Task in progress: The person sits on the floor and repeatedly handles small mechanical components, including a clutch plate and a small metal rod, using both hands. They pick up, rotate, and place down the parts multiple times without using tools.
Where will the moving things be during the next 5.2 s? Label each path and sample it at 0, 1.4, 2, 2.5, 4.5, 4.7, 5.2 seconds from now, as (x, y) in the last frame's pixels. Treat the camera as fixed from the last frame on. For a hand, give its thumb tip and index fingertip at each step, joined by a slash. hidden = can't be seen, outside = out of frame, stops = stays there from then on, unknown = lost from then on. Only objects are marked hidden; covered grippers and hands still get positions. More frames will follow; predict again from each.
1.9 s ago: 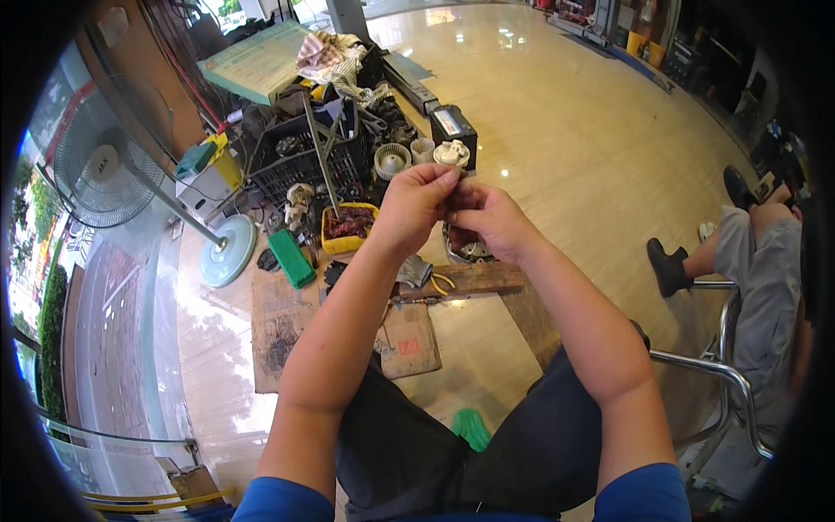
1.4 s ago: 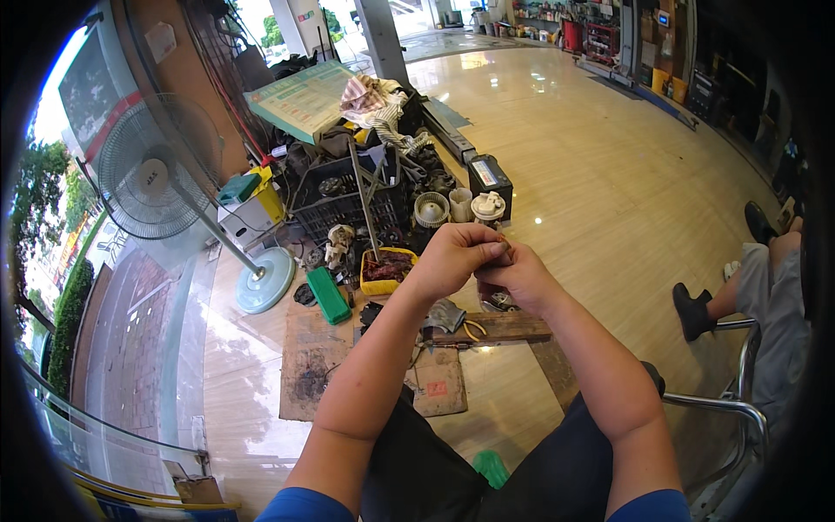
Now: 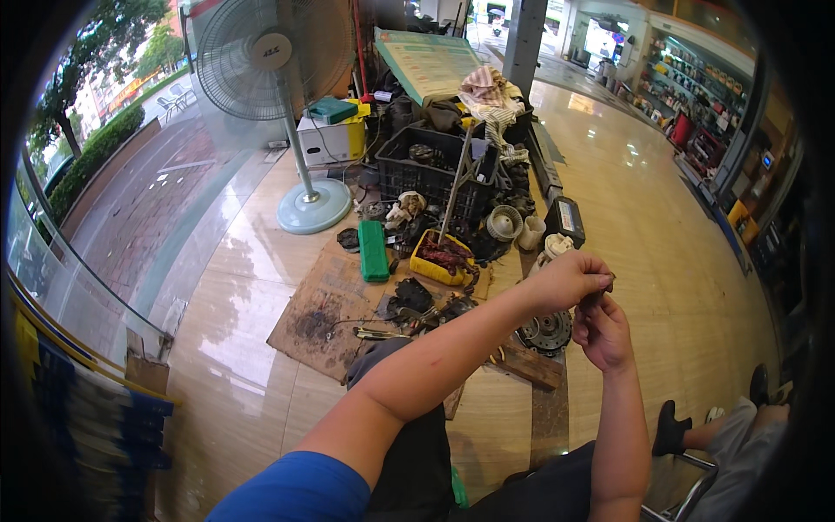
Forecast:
small bundle of copper wire: (600, 292) (586, 281) (583, 284) (579, 289) (580, 289) (582, 291) (586, 294)
left hand: (609, 278)/(608, 287) (584, 265)/(591, 267) (582, 265)/(588, 274) (584, 274)/(582, 280) (580, 264)/(586, 276) (583, 266)/(590, 277) (587, 268)/(593, 277)
right hand: (596, 303)/(594, 303) (580, 302)/(580, 297) (579, 303)/(579, 310) (581, 307)/(582, 313) (578, 308)/(574, 310) (581, 308)/(578, 308) (585, 307)/(583, 304)

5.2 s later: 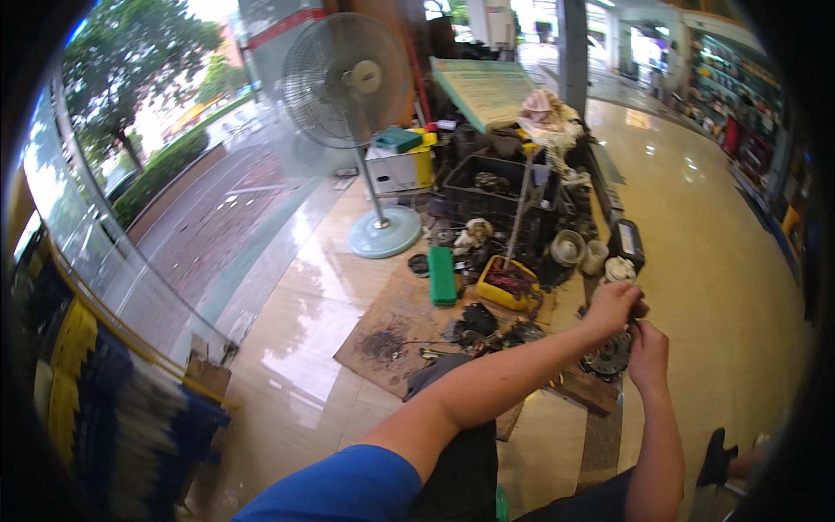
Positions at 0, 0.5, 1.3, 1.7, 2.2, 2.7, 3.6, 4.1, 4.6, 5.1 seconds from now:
small bundle of copper wire: (635, 313) (634, 318) (637, 307) (638, 310) (636, 309) (639, 329) (643, 333) (647, 328) stops
left hand: (636, 287)/(642, 296) (640, 284)/(642, 298) (642, 275)/(643, 289) (642, 275)/(644, 289) (640, 276)/(643, 288) (637, 316)/(645, 304) (629, 334)/(627, 332) (629, 329)/(630, 326) stops
right hand: (634, 325)/(632, 323) (634, 327)/(632, 324) (638, 319)/(636, 319) (639, 320)/(635, 317) (640, 318)/(637, 314) (643, 324)/(641, 334) (644, 332)/(644, 340) (651, 325)/(648, 334) stops

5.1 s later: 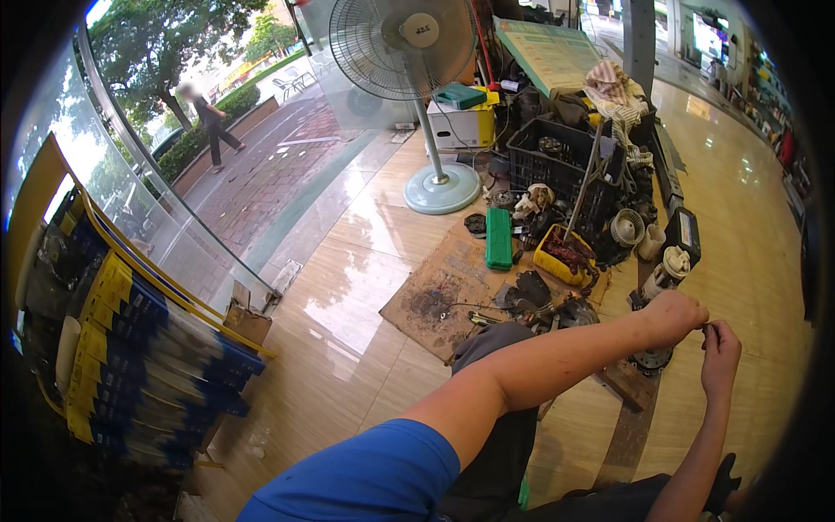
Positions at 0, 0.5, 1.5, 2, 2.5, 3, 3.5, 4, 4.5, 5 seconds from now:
small bundle of copper wire: (706, 329) (704, 327) (700, 324) (701, 317) (706, 317) (695, 327) (701, 310) (699, 314) (693, 337) (698, 315)
left hand: (687, 326)/(692, 323) (687, 326)/(691, 322) (687, 323)/(690, 322) (694, 311)/(694, 308) (706, 309)/(704, 323) (678, 332)/(675, 331) (693, 306)/(686, 306) (695, 314)/(687, 312) (687, 337)/(686, 335) (687, 320)/(682, 319)
right hand: (710, 327)/(707, 333) (709, 325)/(706, 332) (708, 327)/(708, 328) (704, 324)/(702, 321) (709, 321)/(706, 319) (698, 340)/(700, 340) (704, 323)/(706, 323) (702, 323)/(701, 317) (696, 343)/(695, 337) (699, 328)/(701, 334)

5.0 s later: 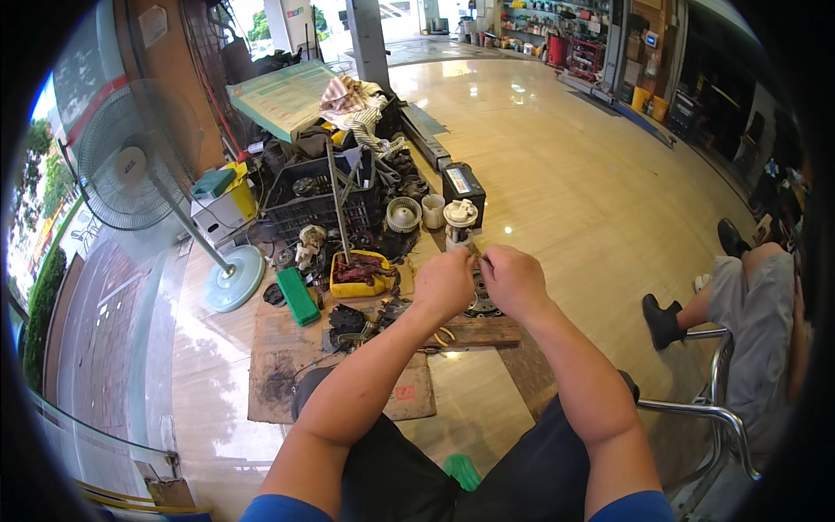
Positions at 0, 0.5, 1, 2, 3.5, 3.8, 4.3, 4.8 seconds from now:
small bundle of copper wire: (476, 253) (479, 254) (486, 259) (490, 250) stops
left hand: (469, 264)/(465, 267) (473, 253)/(476, 266) (484, 263)/(488, 272) (474, 262)/(475, 257) (481, 269)/(479, 265) (483, 268)/(482, 264) (489, 264)/(493, 269) (485, 261)/(484, 262)
right hand: (485, 263)/(491, 265) (487, 258)/(486, 259) (492, 257)/(490, 256) (503, 243)/(500, 248) (507, 245)/(509, 245) (496, 252)/(497, 251) (499, 248)/(497, 250) (492, 249)/(492, 252)

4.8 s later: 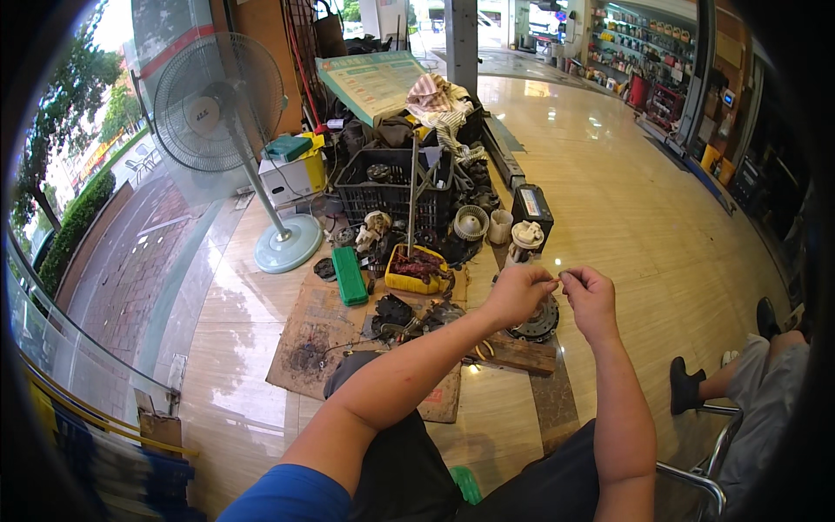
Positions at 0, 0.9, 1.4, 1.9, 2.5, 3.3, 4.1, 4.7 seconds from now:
left hand: (553, 286)/(551, 286) (550, 284)/(547, 281) (561, 290)/(562, 302) (558, 287)/(558, 293) stops

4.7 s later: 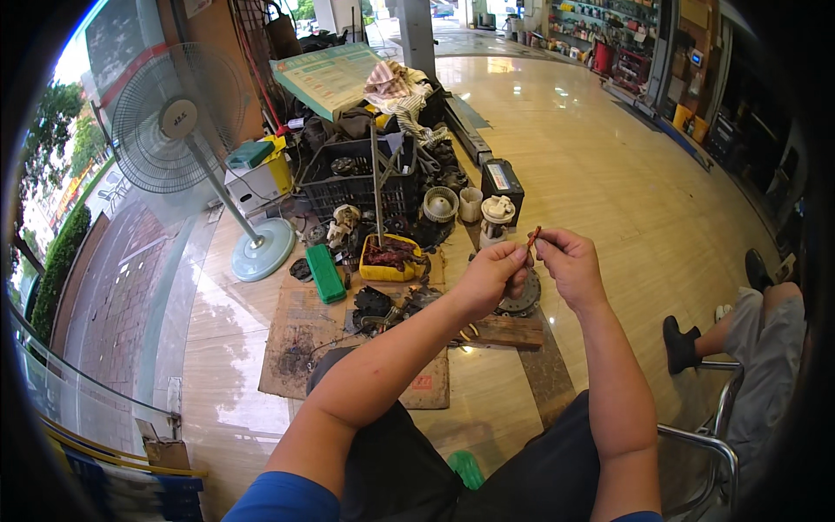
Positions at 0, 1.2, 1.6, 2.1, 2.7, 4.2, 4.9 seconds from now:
small bundle of copper wire: (532, 240) (536, 251) (526, 247) (524, 245) (530, 252) (511, 261) (515, 260)
left hand: (524, 247)/(528, 262) (532, 261)/(535, 265) (519, 258)/(520, 246) (515, 250)/(517, 252) (525, 255)/(531, 264) (507, 269)/(496, 273) (509, 257)/(514, 272)
right hand: (538, 240)/(531, 234) (540, 247)/(535, 246) (530, 246)/(527, 247) (529, 246)/(526, 248) (534, 250)/(528, 246) (527, 270)/(525, 269) (527, 267)/(525, 265)

